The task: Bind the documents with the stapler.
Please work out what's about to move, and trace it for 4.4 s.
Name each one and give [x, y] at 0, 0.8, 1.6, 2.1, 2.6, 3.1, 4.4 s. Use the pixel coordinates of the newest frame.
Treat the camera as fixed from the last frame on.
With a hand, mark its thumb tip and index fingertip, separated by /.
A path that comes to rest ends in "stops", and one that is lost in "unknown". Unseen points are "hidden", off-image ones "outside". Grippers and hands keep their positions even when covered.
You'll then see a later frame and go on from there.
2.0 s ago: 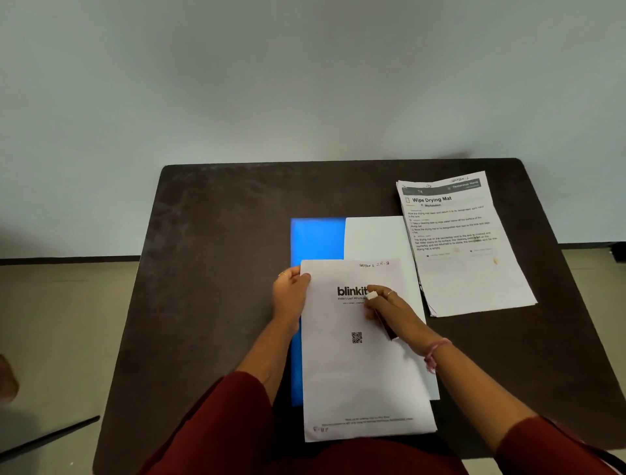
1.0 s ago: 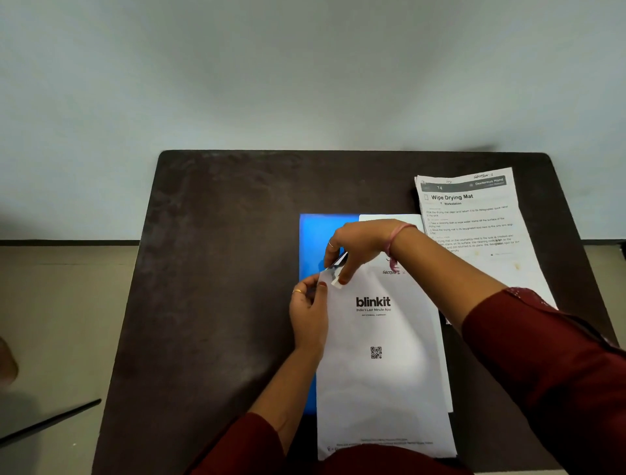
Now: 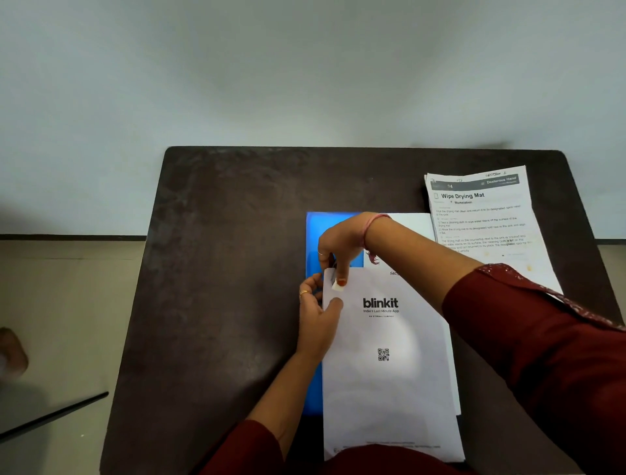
blinkit cover document set: [387, 358] [387, 359] [388, 359] [386, 359] [371, 340] [363, 327] [384, 297]
silver and white stapler: [335, 269] [333, 268] [338, 262] [416, 273] [537, 378] [544, 389] [546, 397]
blue folder with white flap: [315, 250] [315, 250] [315, 281] [335, 315] stops
left hand: [341, 295]/[325, 276] [341, 285]/[335, 289] [337, 311]/[330, 304] [335, 338]/[330, 326] [330, 321]/[324, 307] [324, 307]/[320, 294] [335, 302]/[340, 294]
right hand: [336, 282]/[327, 274] [331, 280]/[325, 273] [338, 272]/[323, 261] [401, 280]/[406, 259] [532, 370]/[549, 364] [537, 381]/[560, 379] [446, 346]/[440, 333]

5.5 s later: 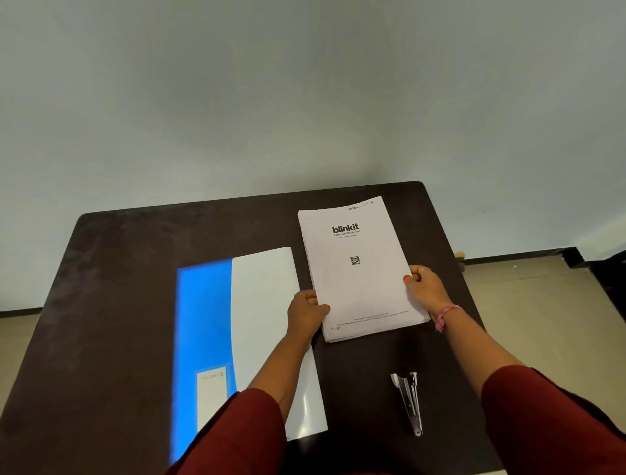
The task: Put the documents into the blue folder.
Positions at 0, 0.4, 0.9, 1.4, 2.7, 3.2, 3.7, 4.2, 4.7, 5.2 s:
blue folder with white flap: [243, 343] [243, 343] [260, 335] [256, 322] [194, 311] [193, 311] [183, 314] [200, 313] stops
left hand: [325, 307]/[321, 297] [300, 302]/[293, 292] [235, 350]/[230, 332] [180, 374]/[169, 344] [178, 336]/[174, 304] [186, 337]/[188, 299] [190, 341]/[196, 300] [205, 336]/[195, 299] [283, 333]/[272, 298] [312, 319]/[289, 291]
right hand: [406, 276]/[404, 272] [399, 276]/[408, 262] [279, 373]/[289, 337] [208, 391]/[248, 338] [179, 305]/[209, 285] [190, 309]/[200, 292] [264, 279]/[258, 292] [321, 287]/[326, 286] [318, 294]/[326, 288] [379, 280]/[416, 270]

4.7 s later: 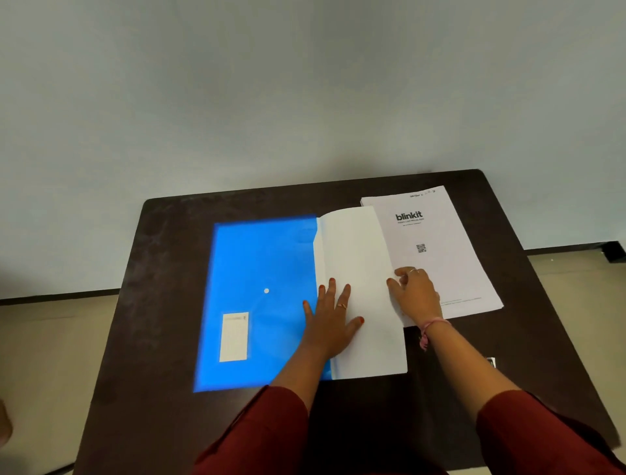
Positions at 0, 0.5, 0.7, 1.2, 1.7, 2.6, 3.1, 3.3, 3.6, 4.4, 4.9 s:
left hand: [360, 316]/[345, 283] [388, 304]/[359, 277] [381, 302]/[359, 278] [382, 301]/[360, 279] [380, 302]/[367, 268] [374, 305]/[372, 272] stops
right hand: [391, 280]/[396, 274] [450, 267]/[486, 258] [450, 271]/[478, 260] [452, 269]/[464, 266] [456, 263]/[465, 256] [452, 256]/[451, 255] [434, 278]/[453, 255] [432, 278]/[453, 257] [433, 279]/[454, 260] [440, 262]/[448, 255] [433, 277]/[456, 255]

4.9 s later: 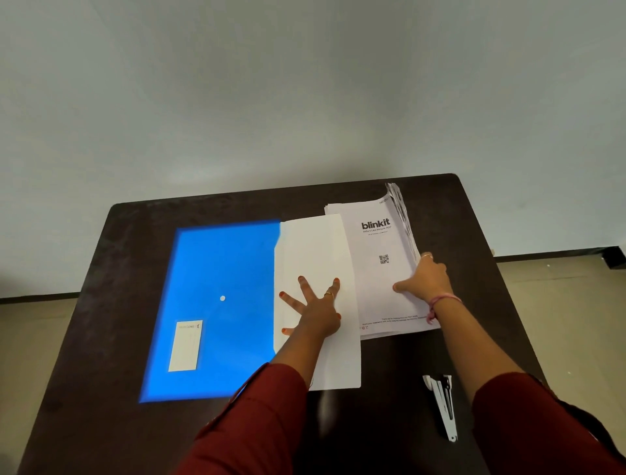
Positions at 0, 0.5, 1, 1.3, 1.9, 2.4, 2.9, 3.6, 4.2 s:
blinkit cover document set: [388, 263] [389, 262] [380, 258] [385, 258] [446, 235] [382, 285] [379, 284] [373, 289] [375, 287]
left hand: [331, 317]/[336, 280] [331, 317]/[336, 280] [331, 315]/[336, 279] [331, 316]/[336, 280] [337, 316]/[330, 277] [322, 316]/[302, 289] [272, 332]/[277, 317] [276, 361]/[258, 329] [313, 300]/[315, 290]
right hand: [392, 289]/[419, 265] [400, 267]/[406, 269] [364, 271]/[386, 257] [392, 267]/[400, 262] [468, 257]/[470, 251] [407, 306]/[402, 297] [403, 304]/[429, 275] [328, 348]/[353, 315] [341, 332]/[351, 332]

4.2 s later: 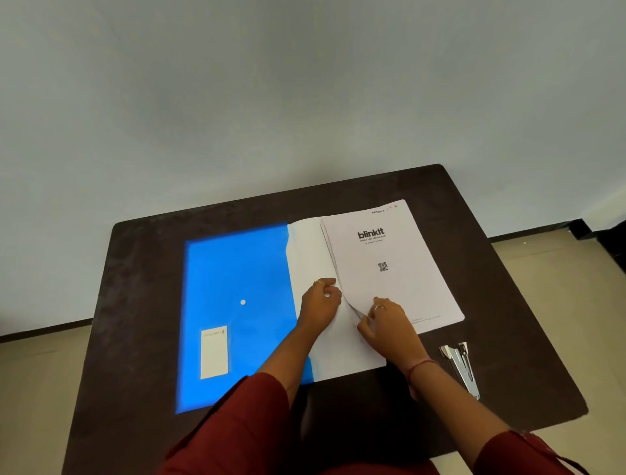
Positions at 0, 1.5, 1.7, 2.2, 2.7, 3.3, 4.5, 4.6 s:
blinkit cover document set: [387, 270] [392, 266] [391, 266] [396, 270] [384, 269] [343, 289] [359, 294] [358, 291]
left hand: [334, 289]/[332, 280] [344, 259]/[336, 261] [342, 260]/[336, 263] [353, 248]/[330, 236] [335, 248]/[330, 243] [281, 266]/[281, 263] [311, 347]/[244, 325] [308, 344]/[246, 323]
right hand: [362, 316]/[371, 315] [349, 218]/[341, 199] [346, 213]/[340, 206] [352, 211]/[349, 216] [359, 206]/[358, 189] [386, 294]/[378, 284] [396, 298]/[403, 282] [397, 294]/[402, 276]

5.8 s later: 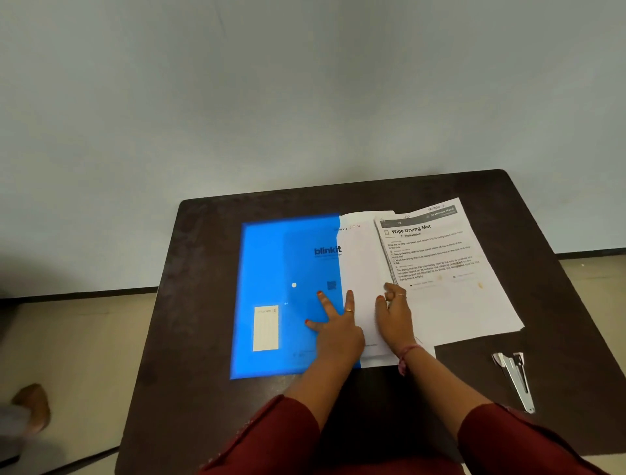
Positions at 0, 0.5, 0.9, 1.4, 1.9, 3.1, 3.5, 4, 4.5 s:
blinkit cover document set: [335, 290] [305, 290] [286, 291] stops
Wipe Drying Mat document set: [445, 270] [445, 270] [445, 270] [445, 270] [445, 270] [470, 255] [472, 246] [443, 249] [443, 271]
left hand: [348, 324]/[340, 288] [345, 326]/[331, 296] [348, 329]/[332, 295] [353, 331]/[339, 292] [392, 308]/[366, 284] [408, 235]/[400, 238] [409, 228]/[402, 225] [367, 246]/[358, 240] [364, 323]/[300, 309]
right hand: [382, 298]/[387, 285] [349, 301]/[353, 290] [333, 299]/[333, 287] [354, 302]/[345, 288] [452, 280]/[449, 269] [464, 228]/[462, 227] [472, 230]/[481, 221] [466, 272]/[459, 264] [460, 287]/[464, 271]

